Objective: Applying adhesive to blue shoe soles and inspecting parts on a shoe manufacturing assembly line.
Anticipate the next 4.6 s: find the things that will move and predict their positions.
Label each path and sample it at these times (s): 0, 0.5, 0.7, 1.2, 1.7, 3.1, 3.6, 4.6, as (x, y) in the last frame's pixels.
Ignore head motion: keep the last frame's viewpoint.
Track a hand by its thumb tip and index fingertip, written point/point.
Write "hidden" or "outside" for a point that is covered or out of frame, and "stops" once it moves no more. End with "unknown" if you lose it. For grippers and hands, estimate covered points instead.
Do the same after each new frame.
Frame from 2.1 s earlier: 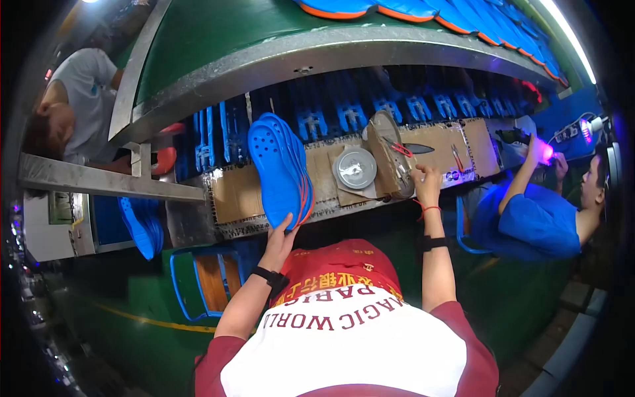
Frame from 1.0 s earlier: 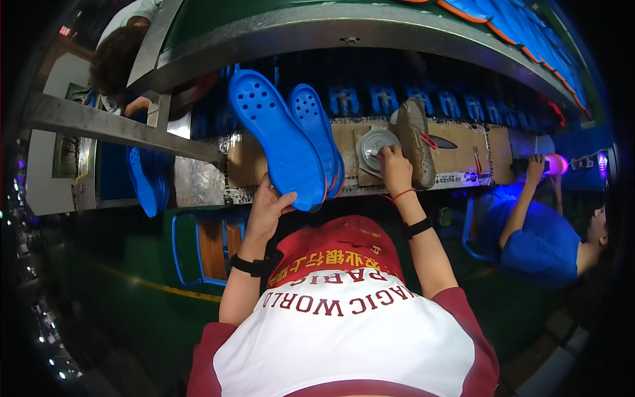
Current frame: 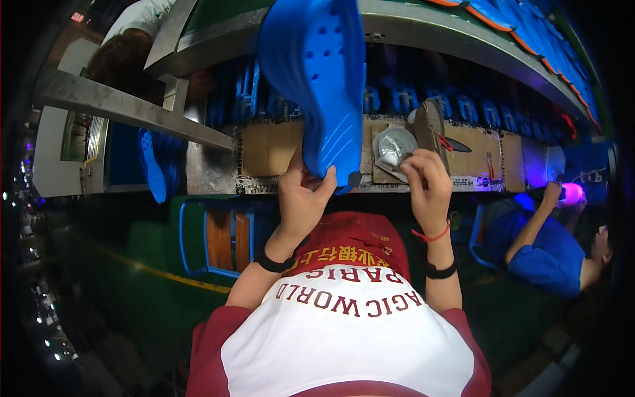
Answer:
small white-tipped adhesive brush: (396, 163) (363, 179) (363, 180) (375, 171) (412, 160) (401, 157) (393, 159) (383, 160)
blue shoe sole: (327, 89) (365, 84) (374, 82) (362, 75) (344, 46) (365, 48) (388, 56) outside
left hand: (333, 170)/(317, 138) (334, 174)/(316, 132) (332, 174)/(316, 132) (336, 171)/(318, 130) (357, 129)/(335, 88) (362, 135)/(344, 94) (359, 148)/(339, 108) (204, 154)/(204, 159)
right hand: (406, 169)/(410, 164) (379, 185)/(383, 178) (377, 184)/(381, 176) (392, 176)/(396, 170) (426, 169)/(433, 166) (416, 167)/(423, 163) (410, 165)/(414, 160) (393, 164)/(395, 162)

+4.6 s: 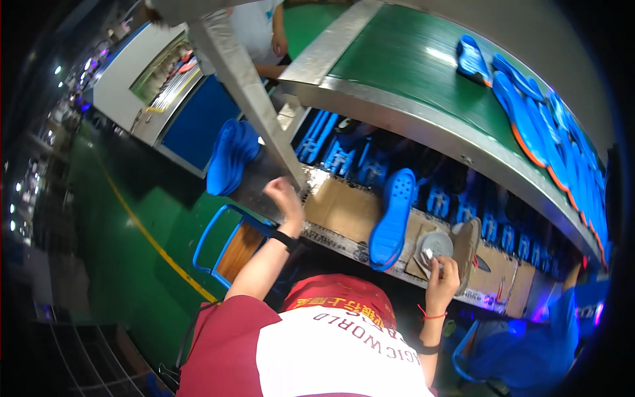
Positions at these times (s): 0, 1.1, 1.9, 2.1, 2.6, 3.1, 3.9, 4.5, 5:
small white-tipped adhesive brush: (430, 255) (424, 251) (429, 250) (428, 251) (429, 251) (418, 258) (411, 253) (422, 252) (452, 252)
blue shoe sole: (224, 159) (232, 191) (300, 185) (301, 186) (343, 191) (435, 183) (444, 184) (443, 180) (459, 154)
left hand: (282, 177)/(278, 181) (236, 221)/(238, 217) (288, 216)/(281, 210) (279, 213)/(275, 206) (329, 243)/(329, 221) (389, 244)/(387, 220) (390, 245)/(389, 216) (396, 244)/(393, 219) (428, 218)/(418, 184)
right hand: (435, 261)/(438, 261) (429, 254)/(431, 255) (430, 252)/(433, 253) (429, 252)/(432, 253) (433, 255)/(435, 256) (427, 266)/(432, 264) (421, 259)/(426, 256) (432, 259)/(436, 256) (459, 263)/(461, 261)

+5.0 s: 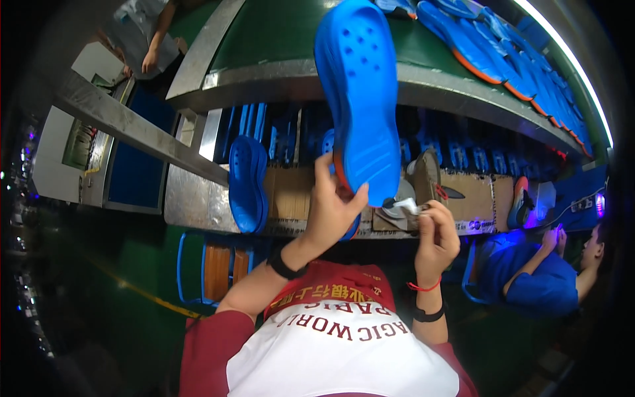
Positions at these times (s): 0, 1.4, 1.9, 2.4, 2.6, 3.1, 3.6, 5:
small white-tipped adhesive brush: (410, 206) (395, 201) (385, 216) (363, 221) (362, 218) (371, 213) (404, 205) (394, 199)
blue shoe sole: (361, 104) (420, 61) stops
blue shoe sole: hidden (302, 172) (339, 138) (354, 137) (354, 134) (359, 130) (342, 50) hidden
left hand: (366, 181)/(341, 148) (319, 226)/(312, 200) (339, 213)/(330, 190) (341, 214)/(328, 180) (340, 214)/(327, 180) (343, 215)/(331, 180) (328, 85)/(330, 82) (276, 226)/(270, 204)
right hand: (422, 216)/(424, 213) (397, 203)/(401, 203) (399, 221)/(401, 218) (376, 225)/(380, 220) (378, 220)/(380, 216) (386, 216)/(389, 212) (416, 211)/(419, 209) (397, 202)/(401, 202)

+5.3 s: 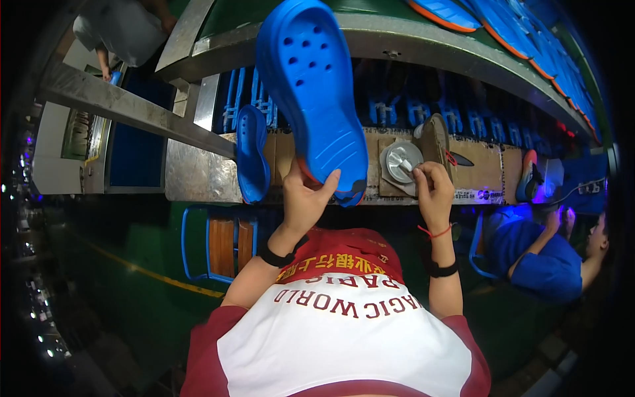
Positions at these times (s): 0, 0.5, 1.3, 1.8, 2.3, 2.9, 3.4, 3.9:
small white-tipped adhesive brush: (409, 167) (369, 186) (385, 178) (403, 170) (401, 166) (401, 165) (372, 184) (362, 185)
blue shoe sole: (317, 104) (357, 95) (362, 91) outside outside stops
blue shoe sole: (346, 148) (346, 148) (346, 148) (346, 148) (342, 149) (290, 131) (330, 99) (357, 96)
left hand: (337, 171)/(320, 151) (349, 175)/(330, 146) (353, 175)/(332, 140) outside (331, 179)/(318, 166) (313, 182)/(303, 160) (337, 178)/(323, 147) (340, 180)/(325, 144)
right hand: (417, 173)/(420, 171) (385, 191)/(389, 186) (399, 184)/(404, 179) (416, 177)/(420, 174) (403, 169)/(407, 168) (404, 168)/(407, 168) (389, 189)/(393, 183) (376, 191)/(380, 184)

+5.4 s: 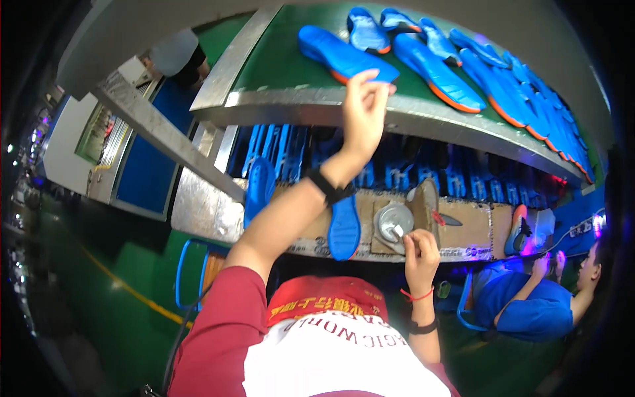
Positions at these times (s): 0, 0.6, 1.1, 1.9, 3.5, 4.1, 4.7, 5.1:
small white-tipped adhesive brush: (399, 232) (391, 225) (391, 225) (365, 234) (397, 220) (389, 222) stops
blue shoe sole: (345, 57) (383, 82) stops
blue shoe sole: (258, 189) (260, 196) (263, 189) (348, 160) (331, 79) (318, 73) stops
blue shoe sole: hidden hidden hidden (267, 185) (267, 185) (267, 185) (259, 200) (295, 177)
left hand: (381, 93)/(369, 79) (272, 233)/(237, 211) (255, 220)/(257, 215) (342, 230)/(334, 211) (328, 121)/(311, 106) (300, 128)/(274, 108) (247, 227)/(246, 224) (306, 232)/(297, 211)
right hand: (409, 239)/(412, 238) (396, 228)/(399, 228) (396, 228)/(398, 228) (376, 241)/(379, 237) (408, 228)/(412, 225) (395, 228)/(398, 226) (393, 226)/(396, 226) (398, 226)/(401, 225)

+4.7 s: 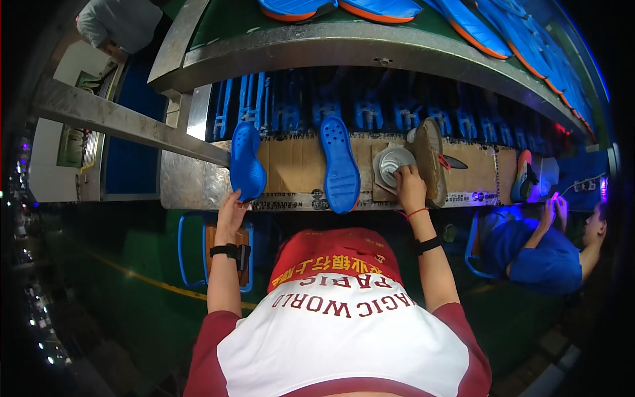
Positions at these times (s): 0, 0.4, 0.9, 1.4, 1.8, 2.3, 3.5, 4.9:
small white-tipped adhesive brush: (394, 171) (395, 169) (359, 190) (358, 189) (374, 181) (384, 183) (396, 174) (362, 194)
blue shoe sole: (246, 162) (280, 135) (342, 111) (347, 111) (343, 110) (239, 2) (247, 21) (247, 21)
blue shoe sole: (339, 165) (339, 165) (339, 165) (339, 165) (339, 165) (339, 165) (308, 125) (356, 111)
left hand: (239, 192)/(238, 188) (302, 193)/(289, 171) (332, 188)/(315, 159) (331, 188)/(314, 159) (331, 184)/(316, 154) (231, 20)/(224, 21) (324, 198)/(312, 168) (337, 196)/(323, 161)
right hand: (397, 173)/(400, 172) (404, 175)/(407, 174) (373, 194)/(375, 189) (373, 191)/(375, 185) (390, 185)/(393, 180) (396, 187)/(400, 183) (405, 178)/(408, 177) (376, 199)/(380, 194)

